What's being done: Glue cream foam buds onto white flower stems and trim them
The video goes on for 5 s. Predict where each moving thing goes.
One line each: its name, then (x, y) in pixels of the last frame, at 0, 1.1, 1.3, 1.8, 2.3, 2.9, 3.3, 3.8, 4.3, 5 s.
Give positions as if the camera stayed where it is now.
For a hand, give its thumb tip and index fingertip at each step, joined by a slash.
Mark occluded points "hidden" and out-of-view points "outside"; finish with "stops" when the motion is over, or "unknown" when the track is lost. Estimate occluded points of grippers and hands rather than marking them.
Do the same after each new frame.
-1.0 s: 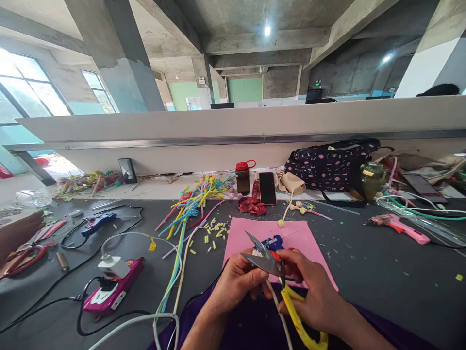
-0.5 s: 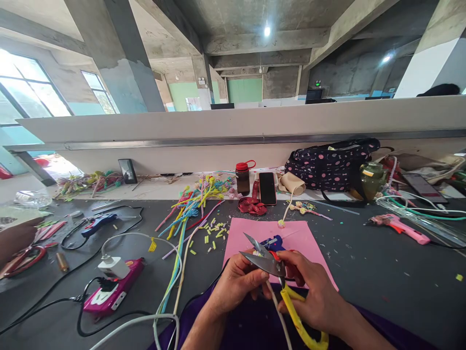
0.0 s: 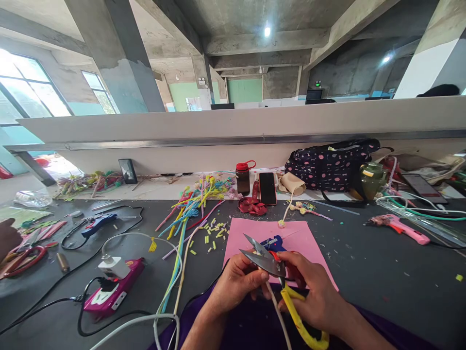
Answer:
scissors with yellow and red handles: (284, 284) (301, 276) (295, 283) (292, 280) (288, 279) (298, 263) (315, 275) (320, 268) (293, 266) (293, 266)
white flower stem with cream bud: (274, 297) (265, 295) (261, 295) (257, 292) (254, 293) (254, 296) (255, 295) (253, 301) (253, 301) (239, 290)
left hand: (269, 276)/(271, 275) (262, 270)/(262, 273) (262, 268)/(262, 271) (258, 261)/(263, 270) (259, 262)/(265, 274) (262, 264)/(263, 274) (266, 264)/(267, 271) (257, 266)/(257, 274) (259, 270)/(263, 276) (242, 272)/(251, 279)
right hand: (286, 303)/(277, 258) (289, 286)/(284, 252) (288, 293)/(282, 257) (290, 291)/(283, 255) (287, 288)/(283, 255) (313, 267)/(311, 242) (335, 281)/(329, 252) (337, 264)/(335, 246) (324, 253)/(321, 242) (225, 236)/(224, 239)

